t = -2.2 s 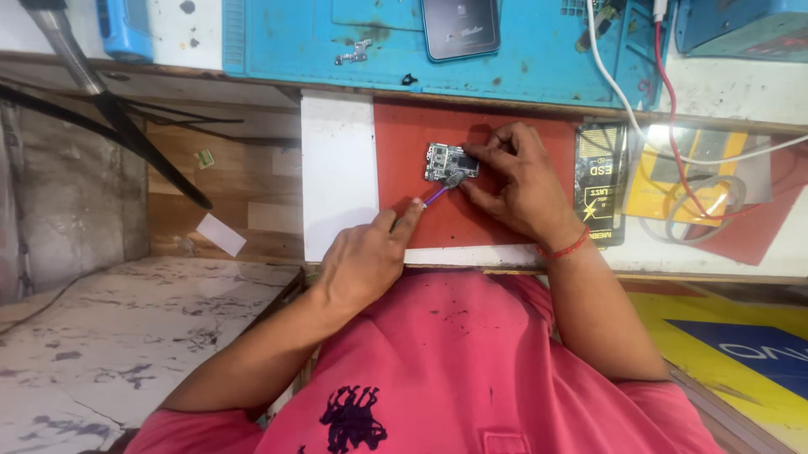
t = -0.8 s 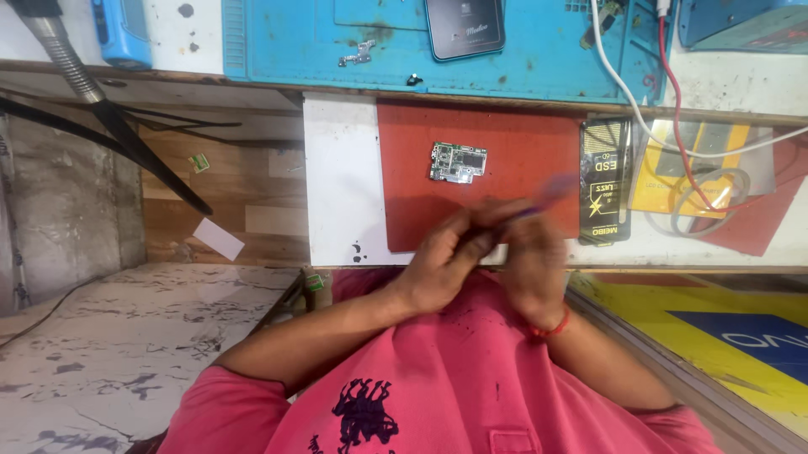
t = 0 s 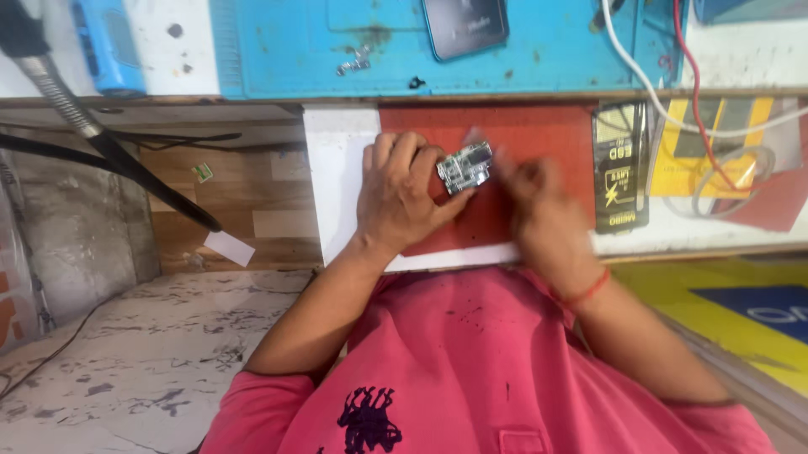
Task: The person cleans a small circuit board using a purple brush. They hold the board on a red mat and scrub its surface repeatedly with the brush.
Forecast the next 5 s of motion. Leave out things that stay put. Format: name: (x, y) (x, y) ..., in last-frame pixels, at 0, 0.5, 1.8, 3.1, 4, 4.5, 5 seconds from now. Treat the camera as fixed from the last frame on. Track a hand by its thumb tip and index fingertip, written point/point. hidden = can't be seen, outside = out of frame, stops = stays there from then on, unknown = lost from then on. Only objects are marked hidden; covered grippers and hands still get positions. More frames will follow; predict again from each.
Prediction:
purple brush: (486, 154) (485, 187) (490, 156) (482, 170) (492, 144) (502, 150) (487, 150)
right hand: (520, 212)/(487, 168) (518, 219)/(491, 167) (525, 214)/(493, 173) (523, 210)/(496, 162) (519, 207)/(493, 168) (533, 205)/(504, 159) (522, 210)/(495, 164)

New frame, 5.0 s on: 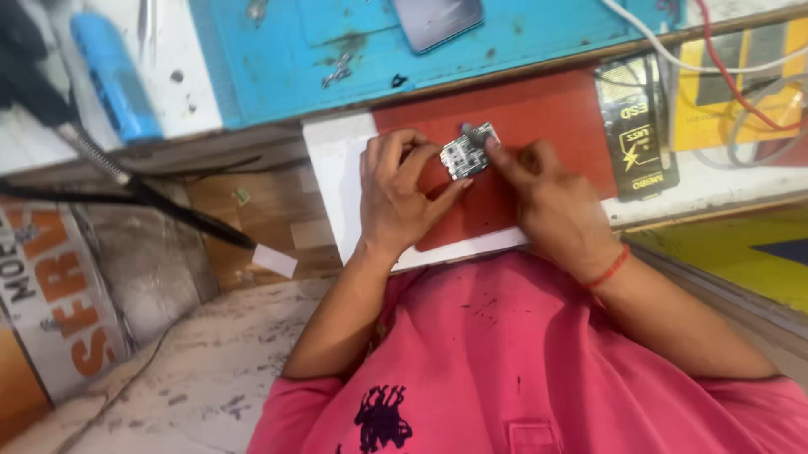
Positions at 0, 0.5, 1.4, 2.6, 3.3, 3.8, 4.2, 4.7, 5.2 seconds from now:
purple brush: (482, 140) (475, 151) (470, 179) (480, 155) (489, 139) (478, 151) (483, 149) (485, 134) (488, 135)
right hand: (528, 196)/(492, 154) (525, 195)/(486, 152) (528, 214)/(489, 171) (524, 204)/(486, 166) (534, 191)/(495, 153) (531, 188)/(490, 148) (519, 207)/(486, 160) (522, 198)/(487, 157) (527, 190)/(497, 147)

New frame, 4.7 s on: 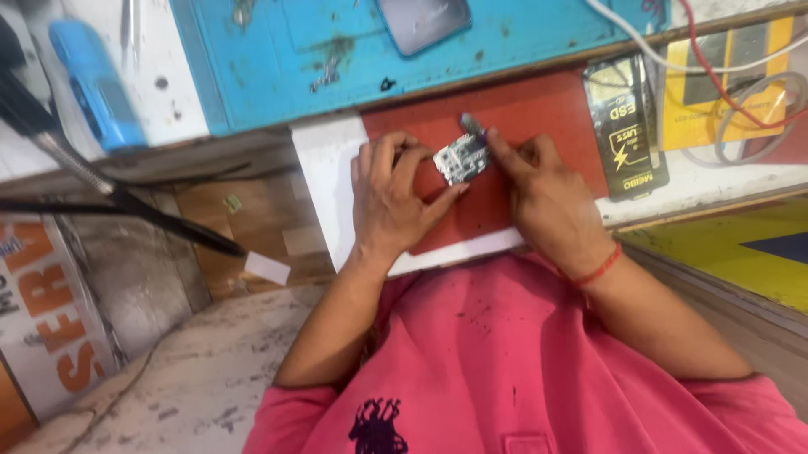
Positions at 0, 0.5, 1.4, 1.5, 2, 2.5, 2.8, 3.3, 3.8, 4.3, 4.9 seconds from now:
purple brush: (481, 132) (484, 134) (481, 148) (482, 177) (489, 162) (463, 178) (468, 150) (471, 151) (453, 179) (457, 182) (448, 183)
left hand: (461, 191)/(431, 157) (460, 189)/(430, 158) (461, 192)/(430, 157) (460, 193)/(430, 160) (459, 194)/(431, 159) (455, 192)/(428, 156) (457, 198)/(430, 159) (455, 200)/(420, 159) (442, 200)/(420, 142) (447, 198)/(423, 158) (436, 192)/(412, 145)
right hand: (519, 197)/(483, 156) (524, 189)/(493, 146) (523, 204)/(489, 159) (528, 218)/(494, 163) (528, 205)/(498, 152) (519, 192)/(472, 157) (523, 188)/(478, 161) (531, 181)/(482, 152) (515, 192)/(467, 165) (511, 210)/(470, 166) (499, 213)/(457, 170)

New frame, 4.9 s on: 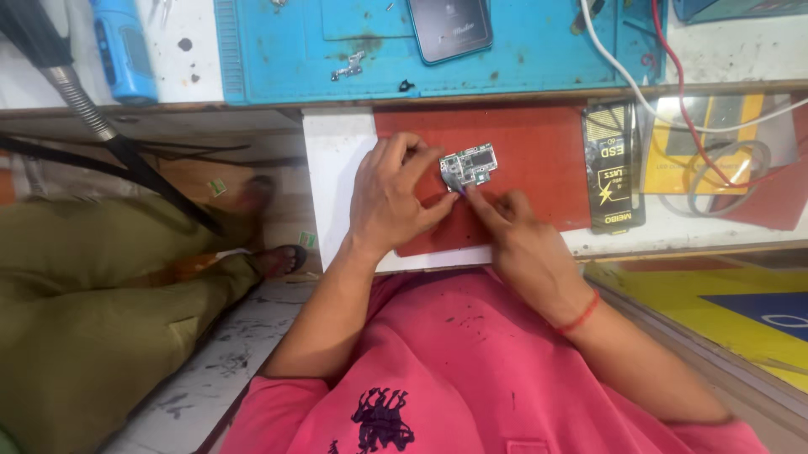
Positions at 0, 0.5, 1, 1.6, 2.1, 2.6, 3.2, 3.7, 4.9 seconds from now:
purple brush: (462, 188) (483, 182) (478, 173) (483, 141) (481, 172) (488, 155) (472, 172) (470, 180) (466, 167)
left hand: (451, 193)/(438, 144) (450, 194)/(432, 158) (453, 194)/(433, 164) (451, 193)/(433, 159) (452, 193)/(434, 161) (458, 190)/(439, 157) (457, 191)/(441, 156) (458, 189)/(439, 154) (469, 188)/(453, 145)
right hand: (506, 224)/(473, 176) (518, 221)/(489, 168) (518, 217)/(493, 169) (514, 198)/(494, 151) (518, 215)/(487, 168) (523, 210)/(493, 167) (517, 210)/(489, 165) (517, 217)/(485, 163) (509, 212)/(477, 168)

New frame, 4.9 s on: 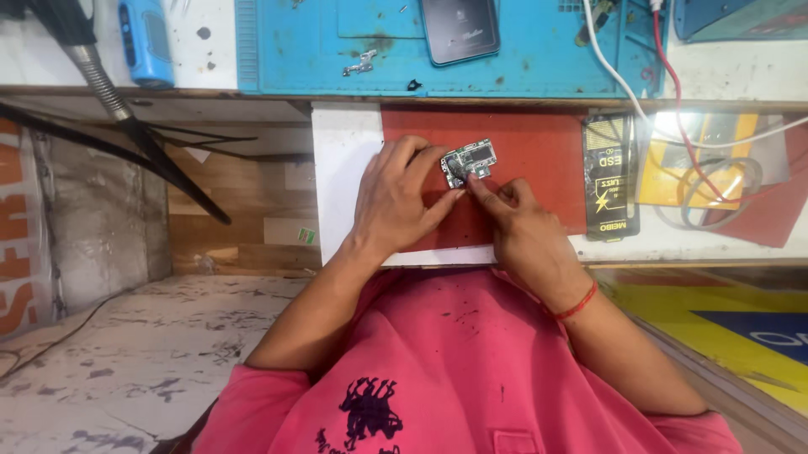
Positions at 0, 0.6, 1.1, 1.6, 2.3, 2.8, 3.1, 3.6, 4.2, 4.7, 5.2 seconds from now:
small circuit board: (468, 163) (429, 209) (465, 170) (461, 165) (466, 165) (466, 162) (471, 163) (471, 165) (462, 160) (464, 159) (465, 165)
purple brush: (463, 175) (430, 215) (487, 166) (466, 186) (479, 168) (468, 173) (465, 175) (467, 175) (486, 145) (481, 153) (463, 180)
right hand: (503, 220)/(474, 177) (477, 241)/(439, 210) (502, 204)/(486, 169) (497, 226)/(464, 172) (510, 208)/(483, 166) (507, 206)/(481, 168) (505, 217)/(477, 170) (506, 210)/(477, 166) (516, 196)/(489, 157) (517, 199)/(492, 162) (515, 198)/(482, 174)

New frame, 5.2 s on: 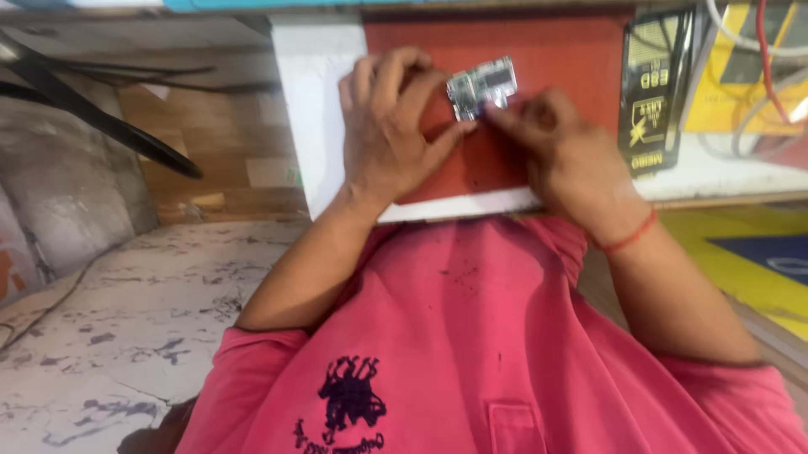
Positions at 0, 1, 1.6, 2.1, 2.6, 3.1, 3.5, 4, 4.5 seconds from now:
purple brush: (478, 108) (472, 118) (507, 84) (506, 94) (498, 67) (503, 94) (494, 130) (506, 81) (513, 79)
left hand: (470, 132)/(442, 83) (468, 125)/(443, 76) (468, 123)/(443, 80) (473, 122)/(450, 73) (474, 123)/(450, 65) (474, 132)/(450, 87) (475, 134)/(447, 74) (474, 136)/(448, 84) (472, 131)/(449, 86)
right hand: (544, 129)/(503, 99) (536, 138)/(490, 100) (542, 143)/(516, 88) (554, 131)/(510, 92) (548, 126)/(502, 86) (544, 162)/(509, 107) (519, 195)/(502, 108) (544, 155)/(512, 104) (547, 151)/(515, 89)

